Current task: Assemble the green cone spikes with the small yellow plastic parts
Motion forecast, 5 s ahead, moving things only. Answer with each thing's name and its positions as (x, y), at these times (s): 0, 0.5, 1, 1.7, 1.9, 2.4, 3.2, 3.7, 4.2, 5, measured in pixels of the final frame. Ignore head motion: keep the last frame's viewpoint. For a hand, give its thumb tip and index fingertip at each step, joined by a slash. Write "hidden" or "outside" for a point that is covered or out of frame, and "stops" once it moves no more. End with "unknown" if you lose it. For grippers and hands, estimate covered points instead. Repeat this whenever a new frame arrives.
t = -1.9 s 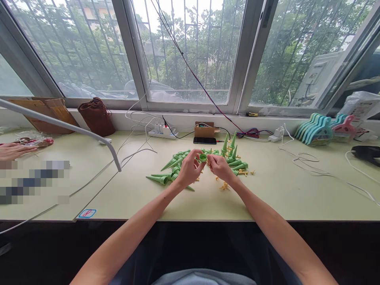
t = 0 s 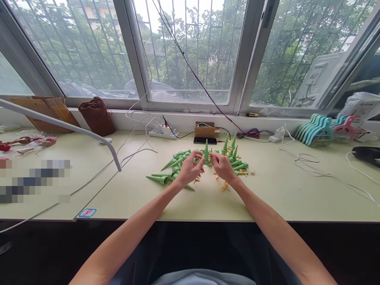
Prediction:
green plastic cone spike: (207, 154) (204, 157) (202, 159) (204, 160) (204, 161) (206, 162) (209, 167) (209, 170) stops
left hand: (206, 159)/(203, 156) (204, 154)/(202, 162) (203, 154)/(203, 164) (205, 156)/(205, 163) (206, 156)/(205, 163) (207, 158)/(204, 163) (210, 164)/(205, 159) stops

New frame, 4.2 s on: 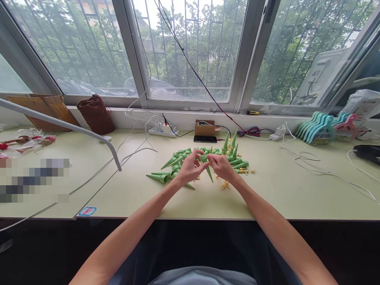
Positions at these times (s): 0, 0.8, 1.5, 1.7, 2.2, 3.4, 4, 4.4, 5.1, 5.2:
green plastic cone spike: (208, 169) (207, 168) (206, 166) (206, 166) (207, 164) (206, 164) stops

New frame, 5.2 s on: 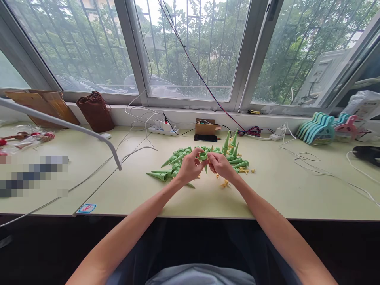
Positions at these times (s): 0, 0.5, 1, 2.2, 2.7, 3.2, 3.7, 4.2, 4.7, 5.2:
left hand: (209, 161)/(205, 155) (206, 158)/(205, 149) (208, 158)/(201, 153) (207, 161)/(207, 154) (207, 162)/(207, 156) (207, 162)/(207, 158) (207, 161)/(206, 156) (209, 160)/(201, 164) stops

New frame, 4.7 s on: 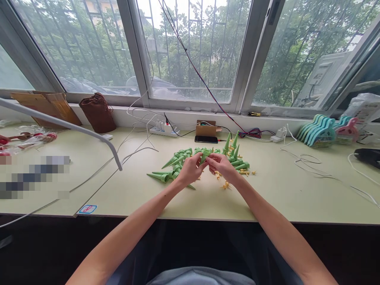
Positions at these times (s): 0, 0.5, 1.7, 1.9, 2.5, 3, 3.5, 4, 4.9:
right hand: (206, 159)/(207, 163) (206, 159)/(206, 163) (206, 159)/(208, 163) (206, 159)/(208, 163) (206, 159)/(209, 161) (207, 158)/(209, 161) (209, 155)/(210, 159) (209, 155)/(210, 151) (208, 158)/(210, 161)

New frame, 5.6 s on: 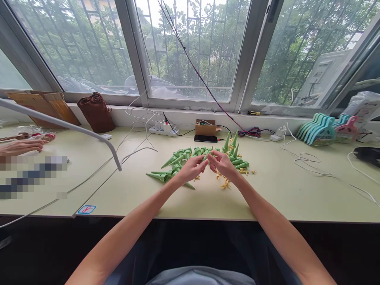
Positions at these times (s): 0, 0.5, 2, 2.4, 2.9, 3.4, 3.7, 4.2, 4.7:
left hand: (210, 161)/(208, 167) (210, 161)/(209, 166) (210, 160)/(209, 166) (210, 157)/(209, 166) (209, 157)/(210, 163) (210, 157)/(209, 165) (209, 157)/(206, 164) (207, 161)/(205, 157) (208, 162)/(207, 158)

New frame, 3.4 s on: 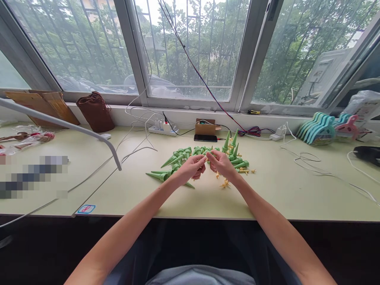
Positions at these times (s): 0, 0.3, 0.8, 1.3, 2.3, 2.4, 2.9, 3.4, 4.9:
green plastic cone spike: (206, 159) (205, 158) (205, 158) (204, 160) (205, 172) stops
left hand: (209, 157)/(209, 164) (209, 156)/(206, 164) (206, 160)/(205, 157) (208, 161)/(207, 158) (207, 171)/(208, 166) (207, 173)/(208, 166) (207, 174)/(209, 166) (208, 174)/(210, 167) (201, 157)/(201, 159)
right hand: (207, 155)/(211, 160) (208, 153)/(210, 158) (207, 155)/(210, 154) (209, 154)/(210, 155) (208, 165)/(206, 168) (208, 165)/(206, 168) (209, 165)/(207, 168) (210, 163)/(209, 167) (213, 160)/(214, 165)

